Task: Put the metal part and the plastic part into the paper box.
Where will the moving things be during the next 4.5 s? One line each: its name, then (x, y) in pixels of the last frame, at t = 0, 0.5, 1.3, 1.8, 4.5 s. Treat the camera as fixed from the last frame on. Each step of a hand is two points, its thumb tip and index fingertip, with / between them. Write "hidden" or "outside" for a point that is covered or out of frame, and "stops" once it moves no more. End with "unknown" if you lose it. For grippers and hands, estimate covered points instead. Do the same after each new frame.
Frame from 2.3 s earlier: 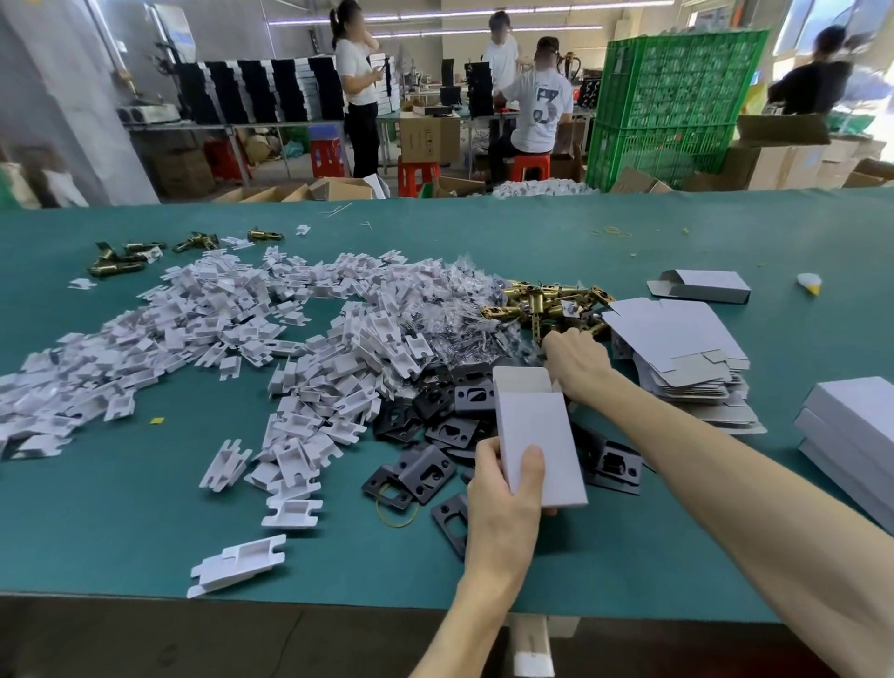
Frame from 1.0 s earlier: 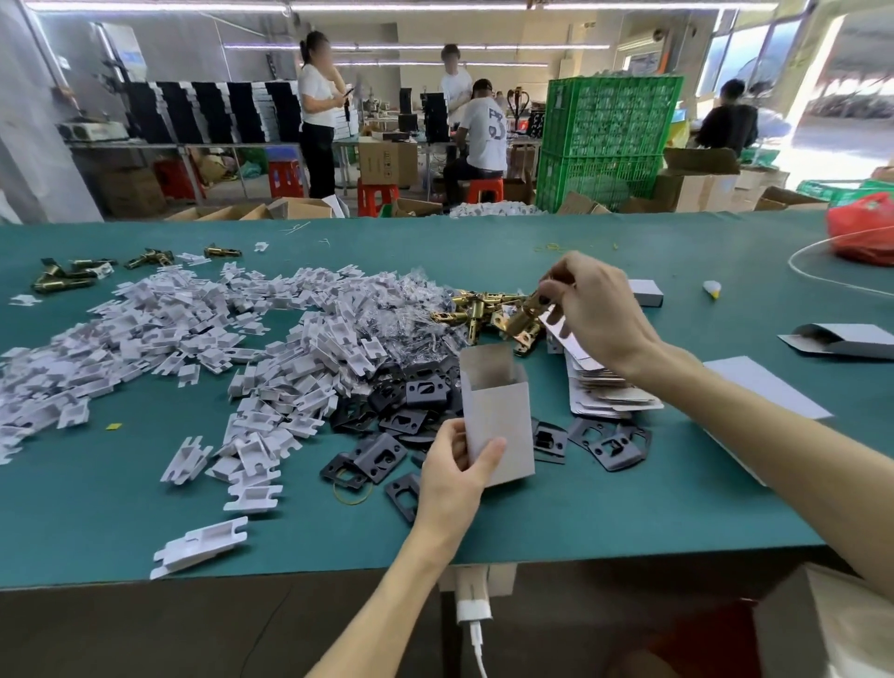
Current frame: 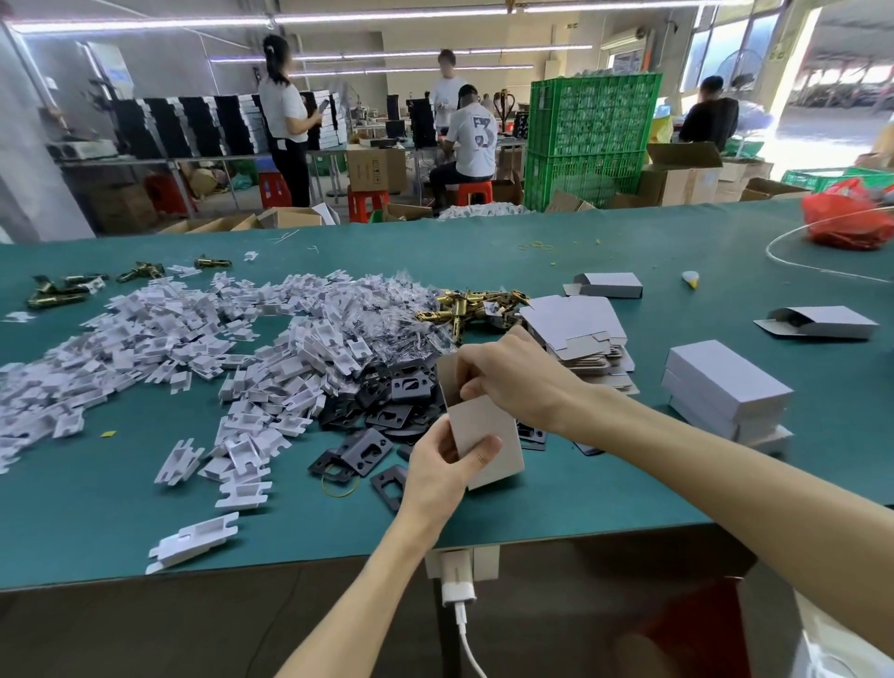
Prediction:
white paper box: (483, 433) (469, 417) (428, 410) (454, 402) (477, 438)
left hand: (497, 433)/(481, 410) (475, 418)/(466, 413) (428, 408)/(427, 409) (469, 421)/(449, 409) (479, 423)/(465, 418)
right hand: (466, 380)/(468, 379) (480, 343)/(467, 343) (471, 420)/(495, 386) (500, 420)/(499, 402) (374, 333)/(375, 341)

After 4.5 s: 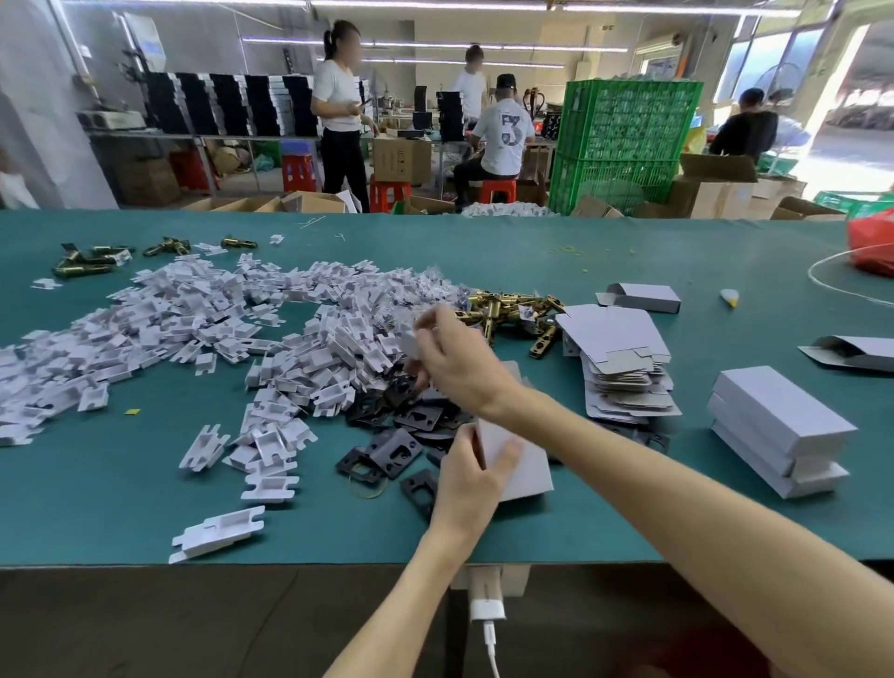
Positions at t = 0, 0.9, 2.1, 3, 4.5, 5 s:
white paper box: (514, 450) (520, 442) (509, 434) (513, 446) (513, 436) (502, 430)
right hand: (418, 333)/(418, 341) (513, 384)/(512, 382) (543, 375)/(551, 370) (480, 391)/(493, 395) (502, 351)/(511, 360) (513, 349)/(501, 347)

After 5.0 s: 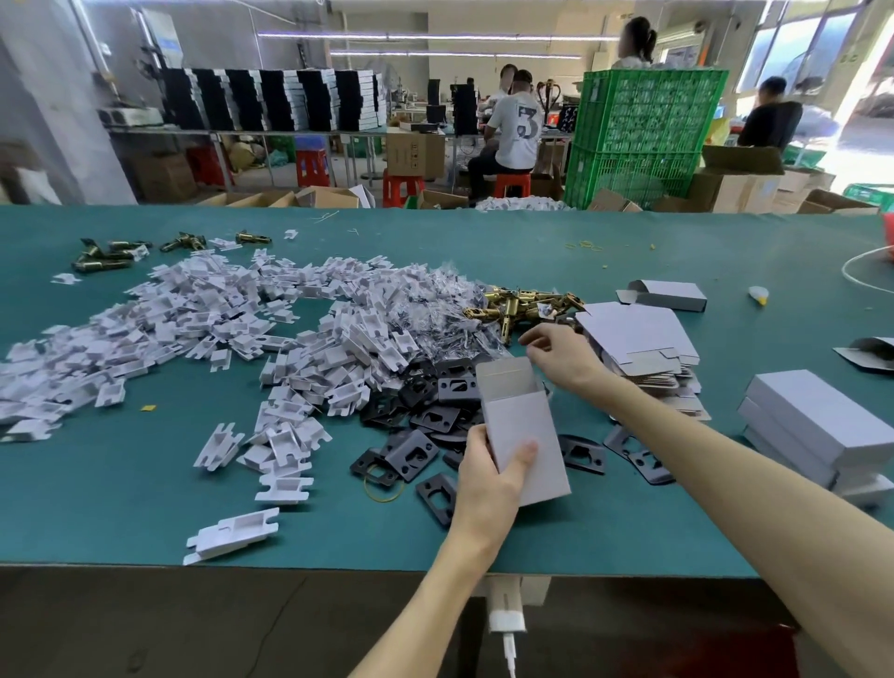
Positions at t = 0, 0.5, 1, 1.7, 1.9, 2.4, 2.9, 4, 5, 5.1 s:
small clear bag of screws: hidden hidden hidden hidden (550, 386) (560, 385) (568, 370) (550, 402) (550, 340) (547, 341)
left hand: (531, 438)/(510, 425) (534, 436)/(513, 427) (533, 436)/(514, 427) (535, 437)/(516, 428) (536, 437)/(515, 428) (528, 437)/(506, 426) (529, 437)/(509, 425) (532, 437)/(515, 427) (549, 446)/(518, 431) (551, 446)/(519, 429)
right hand: (533, 348)/(521, 346) (515, 380)/(506, 363) (536, 370)/(525, 353) (536, 359)/(532, 356) (541, 361)/(542, 365) (562, 367)/(561, 369) (571, 370)/(565, 359) (547, 388)/(553, 391) (565, 337)/(556, 325) (565, 336)/(557, 325)

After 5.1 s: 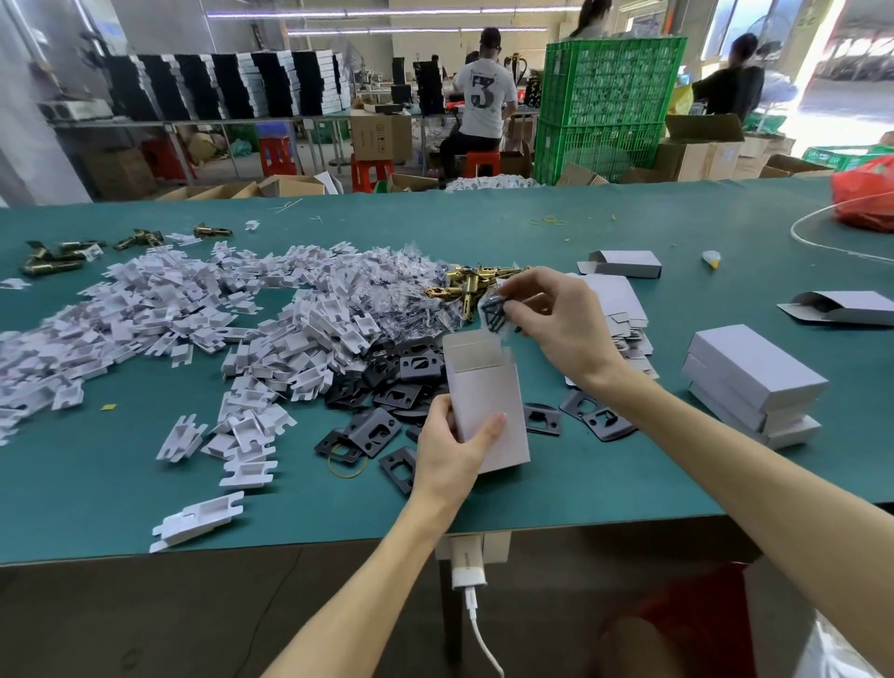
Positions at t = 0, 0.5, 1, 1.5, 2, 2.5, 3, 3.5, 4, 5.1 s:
white paper box: (486, 403) (488, 401) (517, 417) (495, 396) (466, 398) (482, 411) (506, 429) (499, 405) (488, 395) (502, 404)
small clear bag of screws: (493, 312) (492, 332) (564, 327) (548, 369) (537, 377) (528, 384) (520, 390) (523, 355) (527, 304) hidden
left hand: (504, 412)/(475, 399) (509, 414)/(482, 394) (525, 446)/(499, 422) (518, 425)/(499, 394) (491, 423)/(471, 391) (499, 435)/(487, 394) (523, 446)/(506, 405) (521, 436)/(500, 396) (511, 424)/(492, 392) (511, 420)/(464, 354)
right hand: (510, 306)/(502, 296) (508, 324)/(498, 313) (585, 321)/(583, 306) (561, 365)/(558, 350) (518, 385)/(514, 371) (517, 394)/(516, 384) (516, 398)/(524, 366) (516, 401)/(519, 385) (532, 301)/(549, 274) (519, 382)/(522, 345)

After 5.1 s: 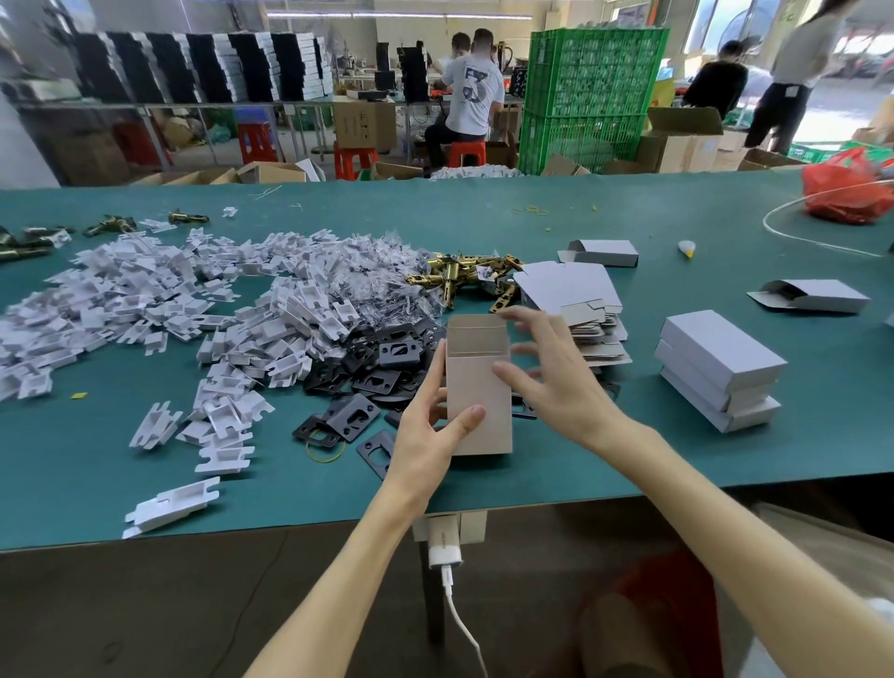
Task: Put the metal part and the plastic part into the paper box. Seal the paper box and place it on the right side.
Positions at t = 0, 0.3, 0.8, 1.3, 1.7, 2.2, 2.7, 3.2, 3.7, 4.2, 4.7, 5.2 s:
white paper box: (478, 387) (482, 391) (484, 425) (486, 435) (488, 437) (493, 439) (454, 390) (490, 381) (477, 383) (476, 379) (481, 399) (643, 392)
left hand: (486, 403)/(441, 338) (474, 395)/(446, 347) (461, 391)/(458, 372) (455, 393)/(466, 389) (456, 392)/(467, 382) (457, 394)/(468, 377) (404, 366)/(407, 355) (439, 357)/(443, 363) (427, 365)/(447, 358) (439, 377)/(431, 346) (454, 378)/(455, 354) (457, 374)/(482, 382)
right hand: (494, 366)/(497, 329) (502, 370)/(500, 339) (502, 393)/(489, 386) (495, 390)/(482, 391) (494, 389)/(479, 389) (496, 387)/(484, 384) (465, 409)/(468, 377) (528, 369)/(519, 368) (506, 383)/(495, 365) (479, 397)/(491, 375) (470, 428)/(498, 354) (625, 414)/(668, 372)

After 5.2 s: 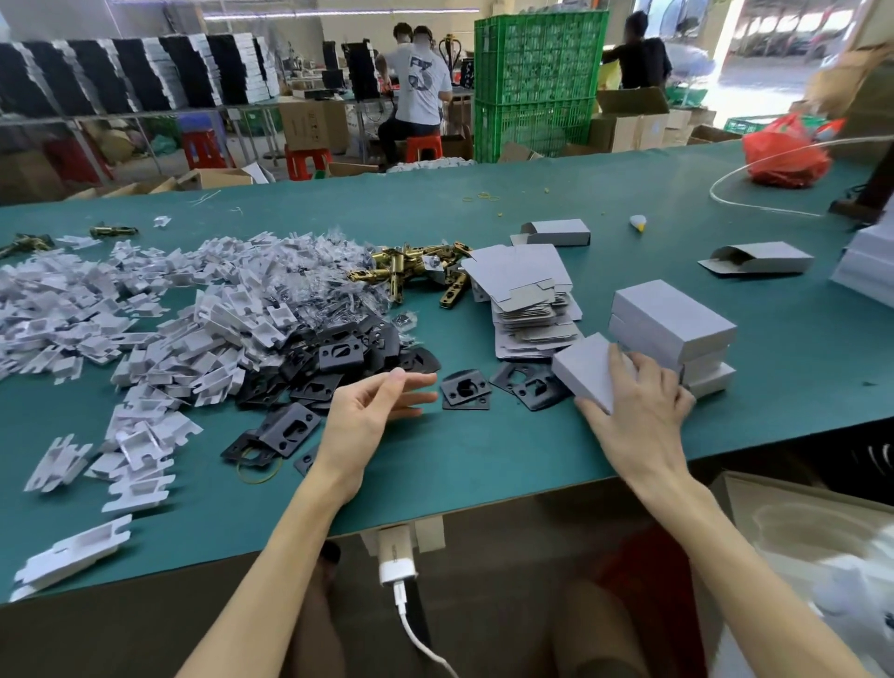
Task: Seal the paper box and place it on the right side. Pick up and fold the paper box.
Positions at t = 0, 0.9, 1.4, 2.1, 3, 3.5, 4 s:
white paper box: (592, 370) (659, 353) stops
flat white box blank: (518, 274) (518, 274) (507, 270) (368, 357) (368, 360) (366, 365) (364, 367)
left hand: (398, 371)/(426, 377) (398, 376)/(428, 387) (395, 377)/(422, 391) (333, 349)/(381, 348) (371, 350)/(393, 329) (362, 329)/(395, 324) (369, 340)/(391, 321)
right hand: (580, 395)/(620, 348) (612, 377)/(592, 353) (503, 322)/(508, 263) (426, 384)/(387, 358) (418, 378)/(418, 360) (417, 386)/(415, 364) (415, 381)/(417, 371)

